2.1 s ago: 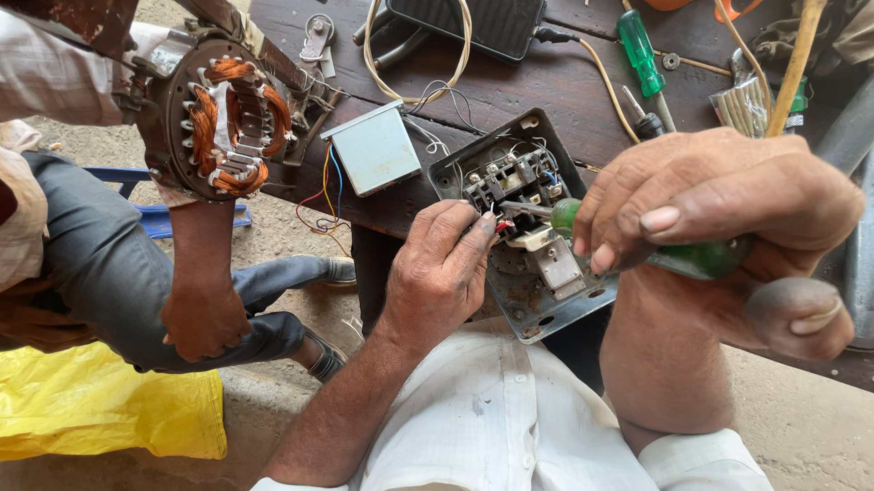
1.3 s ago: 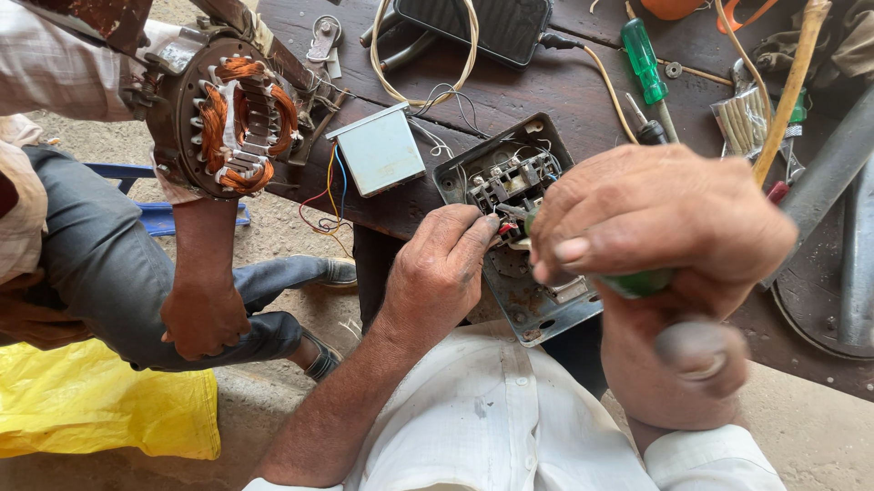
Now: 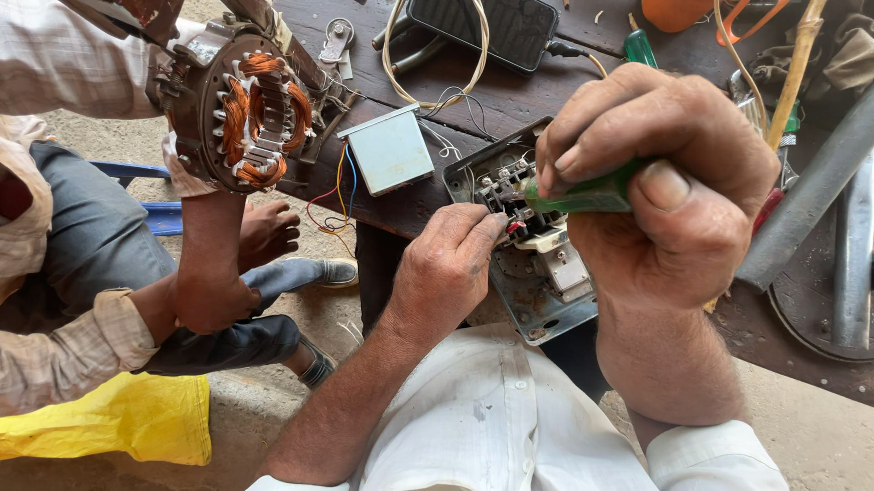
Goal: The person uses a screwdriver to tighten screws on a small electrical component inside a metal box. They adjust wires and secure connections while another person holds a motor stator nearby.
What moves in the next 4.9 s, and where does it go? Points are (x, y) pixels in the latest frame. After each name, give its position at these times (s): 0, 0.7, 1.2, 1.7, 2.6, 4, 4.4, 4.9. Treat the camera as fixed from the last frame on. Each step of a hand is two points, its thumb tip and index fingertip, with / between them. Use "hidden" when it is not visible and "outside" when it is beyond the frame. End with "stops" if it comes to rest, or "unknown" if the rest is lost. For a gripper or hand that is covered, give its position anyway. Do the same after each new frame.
large screwdriver with translucent green handle: (580, 195) (600, 190) (567, 185) (554, 158) (574, 180) (625, 215) (612, 203) (581, 194)
right hand: (659, 181)/(589, 158) (654, 149)/(608, 132) (533, 213)/(590, 131) (554, 199)/(605, 123) (583, 229)/(615, 156) (676, 252)/(643, 227) (690, 235)/(659, 196) (632, 242)/(620, 169)

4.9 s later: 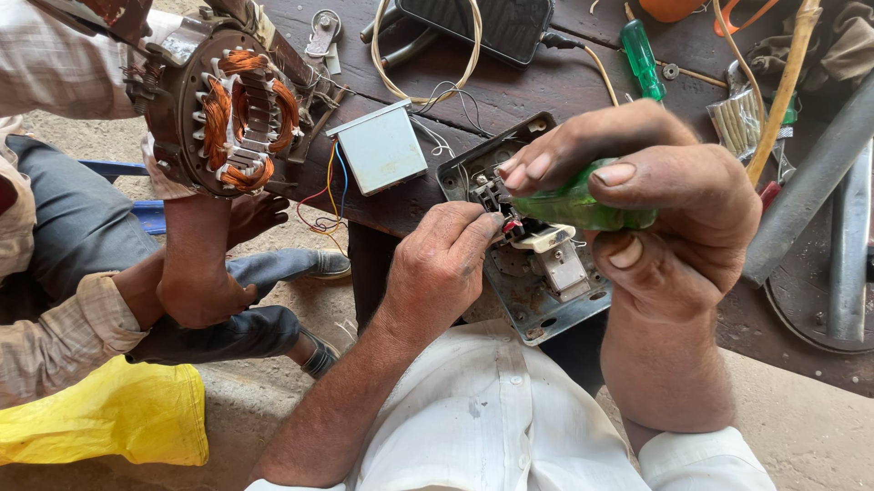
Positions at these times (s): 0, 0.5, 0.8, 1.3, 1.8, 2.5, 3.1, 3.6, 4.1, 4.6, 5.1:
large screwdriver with translucent green handle: (574, 203) (570, 215) (577, 207) (534, 218) (556, 221) (730, 252) (631, 202) (624, 188) (630, 199) stops
left hand: (483, 237)/(497, 217) (485, 238)/(498, 217) (485, 238)/(498, 218) (484, 240)/(495, 218) (484, 242)/(497, 219) (486, 247)/(492, 228) (494, 247)/(500, 229) (500, 244)/(506, 227) (526, 273)/(498, 204) (434, 286)/(423, 265) (369, 287)/(368, 297)
right hand: (626, 252)/(614, 179) (596, 268)/(611, 196) (596, 265)/(606, 198) (527, 281)/(552, 214) (509, 264)/(538, 183) (596, 298)/(753, 241) (630, 235)/(664, 227) (623, 219)/(655, 176) (636, 218)/(687, 182) (656, 259)/(685, 250) (664, 270)/(690, 264)

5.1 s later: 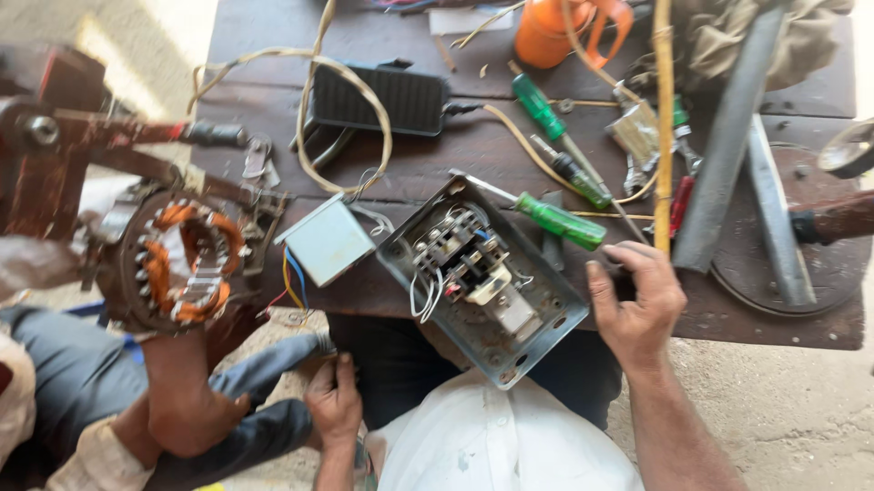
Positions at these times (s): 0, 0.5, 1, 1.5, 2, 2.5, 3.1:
large screwdriver with translucent green handle: (541, 213) (541, 213) (541, 213) (524, 225) (523, 224) (519, 210) (519, 210)
left hand: (348, 356)/(351, 364) (391, 360)/(381, 370) (405, 343)/(393, 354) (392, 341)/(382, 341) (398, 330)/(384, 317) (386, 294)/(379, 285) (389, 324)/(383, 321)
right hand: (593, 262)/(611, 250) (568, 262)/(590, 226) (584, 259)/(582, 239) (555, 256)/(541, 232) (566, 252)/(535, 224) (553, 232)/(546, 212) (549, 210)/(561, 198)

